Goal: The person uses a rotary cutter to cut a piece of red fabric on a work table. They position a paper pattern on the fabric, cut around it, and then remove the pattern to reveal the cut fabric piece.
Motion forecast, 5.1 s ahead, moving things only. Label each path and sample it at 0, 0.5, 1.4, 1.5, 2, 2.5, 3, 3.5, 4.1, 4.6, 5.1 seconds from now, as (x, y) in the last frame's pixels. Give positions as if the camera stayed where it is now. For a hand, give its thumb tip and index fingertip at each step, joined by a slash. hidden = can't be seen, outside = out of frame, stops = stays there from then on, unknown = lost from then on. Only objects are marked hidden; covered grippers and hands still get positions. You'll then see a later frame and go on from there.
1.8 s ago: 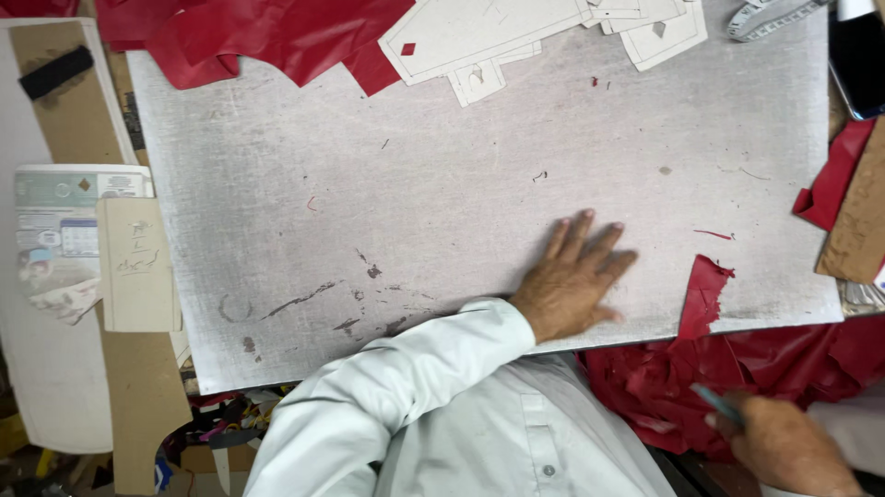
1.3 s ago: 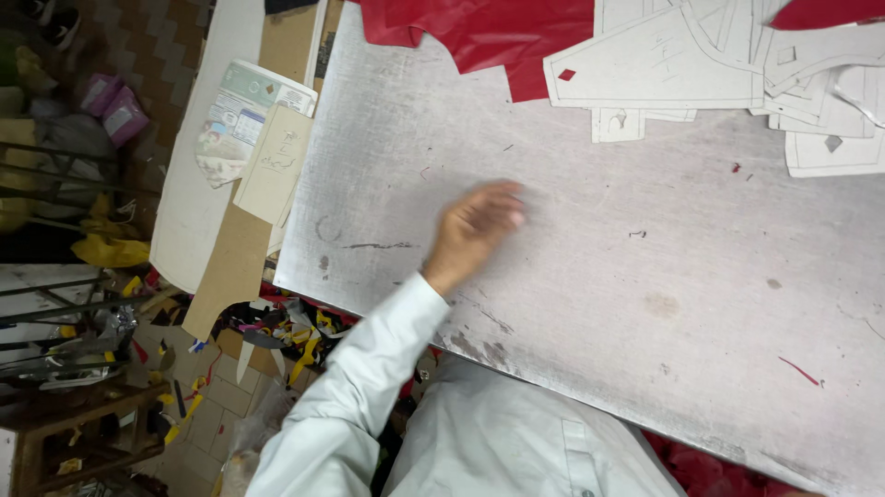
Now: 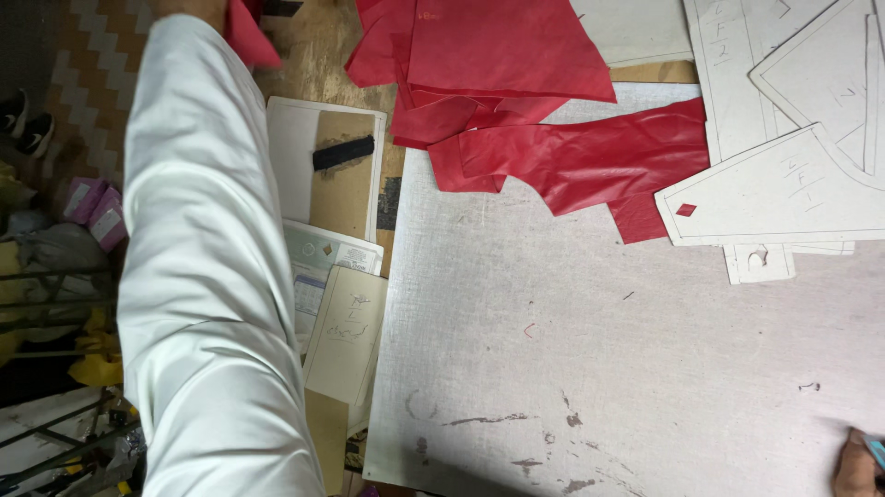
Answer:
teal utility knife: (875, 449) outside outside stops
large red leather piece with holes: (392, 90) (743, 339) (802, 410) (806, 423) outside (711, 334) (731, 356) outside outside (737, 393) (694, 352)
right hand: (824, 409)/(834, 428) (864, 414)/(872, 429) outside/(770, 475) outside outside outside outside outside/(844, 468) outside outside outside

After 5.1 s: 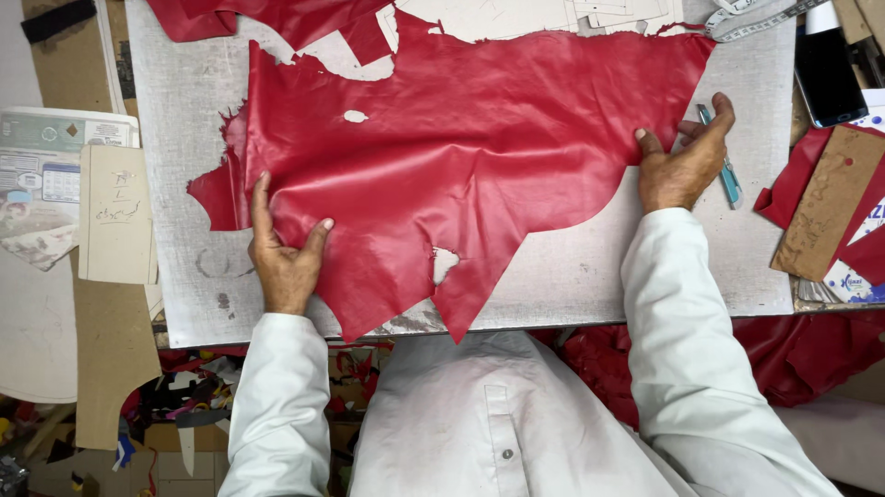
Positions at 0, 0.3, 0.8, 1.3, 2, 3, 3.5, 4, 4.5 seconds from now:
large red leather piece with holes: (442, 159) (444, 177) (448, 200) (447, 205) (380, 186) (404, 211) (452, 219) (447, 206) (463, 178)
left hand: (332, 223)/(267, 172) (308, 255)/(279, 198) (326, 297)/(263, 231) (193, 223)/(162, 208) (211, 204)/(187, 205) (397, 290)/(411, 252) (406, 300)/(405, 243) (410, 342)/(417, 250) (472, 263)/(418, 193)
right hand: (641, 134)/(722, 92) (687, 152)/(728, 112) (628, 189)/(682, 142) (379, 321)/(360, 256) (407, 291)/(364, 253) (445, 347)/(409, 328) (424, 319)/(432, 310) (427, 318)/(424, 285) (580, 191)/(660, 131)

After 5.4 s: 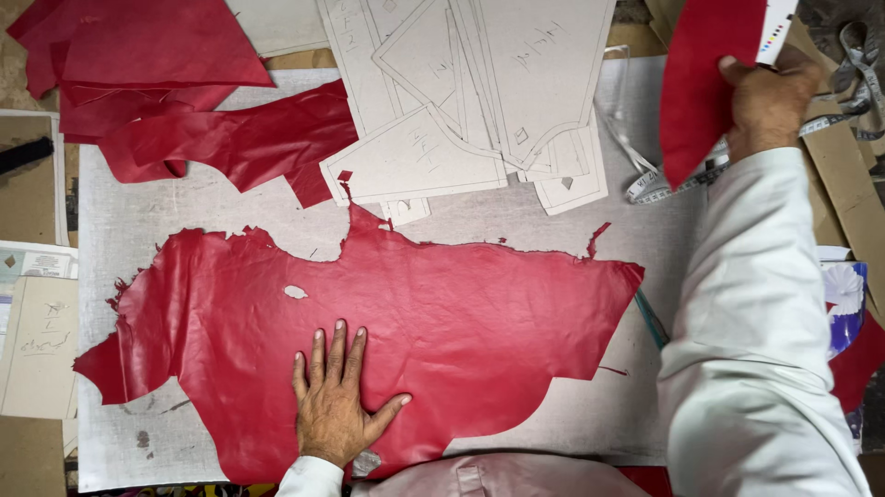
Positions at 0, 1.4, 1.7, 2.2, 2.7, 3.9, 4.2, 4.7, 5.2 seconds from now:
curved red piece on printed card: (712, 69) (712, 150) (712, 150) (712, 150) (712, 150) hidden hidden hidden hidden
wide paper pattern with curved notch: (539, 62) (781, 176) (456, 303) (446, 374) (467, 343) (479, 338) (474, 337) (484, 323) (487, 323)
left hand: (409, 397)/(358, 330) (398, 397)/(358, 332) (415, 452)/(374, 347) (354, 431)/(344, 393) (394, 414)/(377, 381) (421, 449)/(396, 412) (421, 445)/(392, 412) (411, 454)/(393, 420) (411, 459)/(409, 443)
right hand: (727, 45)/(765, 19) (755, 262)/(766, 229) (510, 375)/(501, 356) (502, 342)/(491, 312) (596, 356)/(583, 312) (584, 359)/(656, 311) (577, 349)/(659, 309) (598, 339)/(611, 313) (620, 341)/(613, 318)

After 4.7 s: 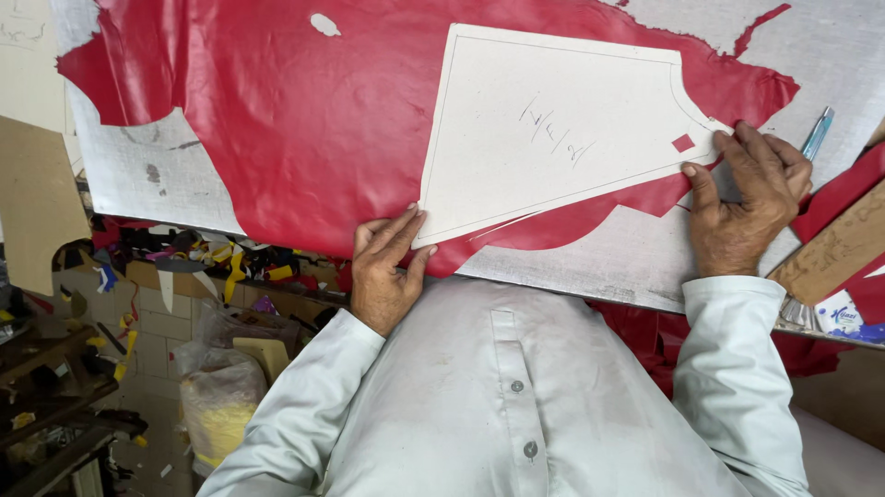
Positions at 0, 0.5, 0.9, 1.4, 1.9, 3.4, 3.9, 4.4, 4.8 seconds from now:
large red leather piece with holes: (373, 117) (373, 117) (373, 117) (373, 117) (384, 110) (390, 108) (386, 106) (397, 110) (365, 95)
wide paper pattern with curved notch: (546, 131) (549, 131) (554, 135) (564, 131) (584, 119) (596, 124) (603, 132) (598, 136) (595, 140)
left hand: (435, 249)/(423, 211) (433, 254)/(435, 238) (430, 256)/(436, 238) (433, 258)/(440, 239) (316, 231)/(231, 238) (126, 50)/(86, 47) (117, 54)/(58, 43) (81, 46)/(60, 50) (342, 146)/(310, 73)
right hand: (680, 175)/(714, 144) (708, 181)/(714, 150) (700, 172)/(714, 147) (719, 179)/(724, 151) (723, 158)/(730, 140) (731, 162)/(735, 147) (734, 166)/(737, 149) (728, 165)/(732, 151) (725, 164)/(730, 148)

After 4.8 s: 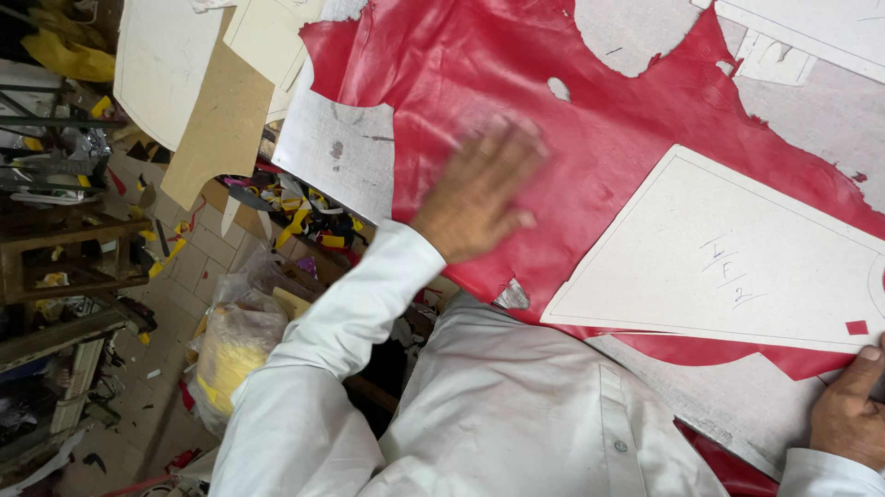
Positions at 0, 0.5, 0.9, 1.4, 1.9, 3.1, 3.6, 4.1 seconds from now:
large red leather piece with holes: (581, 173) (556, 173) (592, 195) stops
wide paper pattern with curved notch: (719, 262) (710, 250) (698, 264) (694, 257) (690, 251) (697, 258) (708, 270) (708, 270)
left hand: (519, 197)/(519, 122) (502, 29)/outside (573, 321)/(583, 275) (558, 319)/(571, 272) (550, 324)/(572, 279) (569, 311)/(569, 276) (662, 160)/(687, 99) outside
right hand: (870, 354)/(877, 339) (868, 363)/(876, 343) (826, 352)/outside (821, 344)/outside (821, 362)/(852, 347) outside outside outside

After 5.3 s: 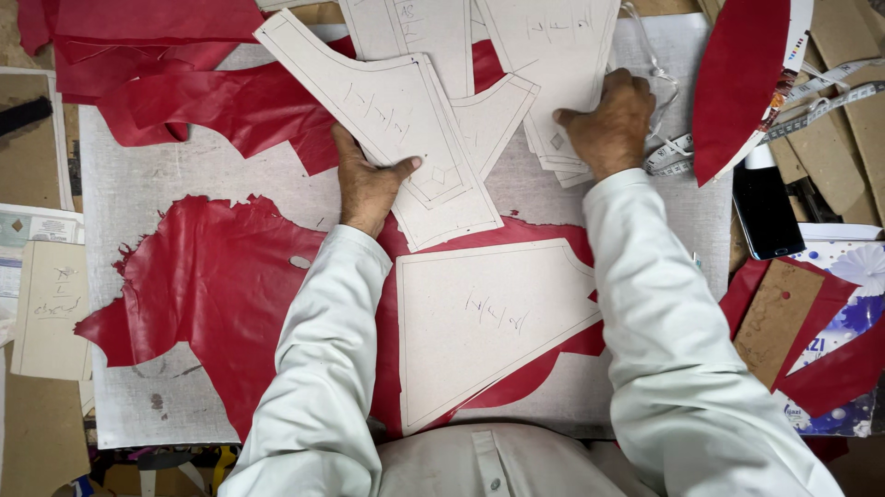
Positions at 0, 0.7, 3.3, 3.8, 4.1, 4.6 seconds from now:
wide paper pattern with curved notch: (487, 318) (487, 318) (487, 287) hidden hidden hidden
narrow tapered paper pattern: hidden hidden (752, 287) (618, 305) (571, 310) (479, 304)
bunch of curved paper patterns: (394, 124) (374, 126) hidden hidden hidden hidden
left hand: (417, 157)/(367, 116) (381, 159)/(346, 113) (429, 256)/(423, 222) (353, 247)/(351, 243) (362, 360)/(360, 330) (449, 408)/(439, 357)
right hand: (562, 109)/(606, 81) (527, 118)/(600, 55) (809, 314)/(804, 274) (662, 306)/(652, 295) (594, 278)/(578, 278) (510, 328)/(503, 310)

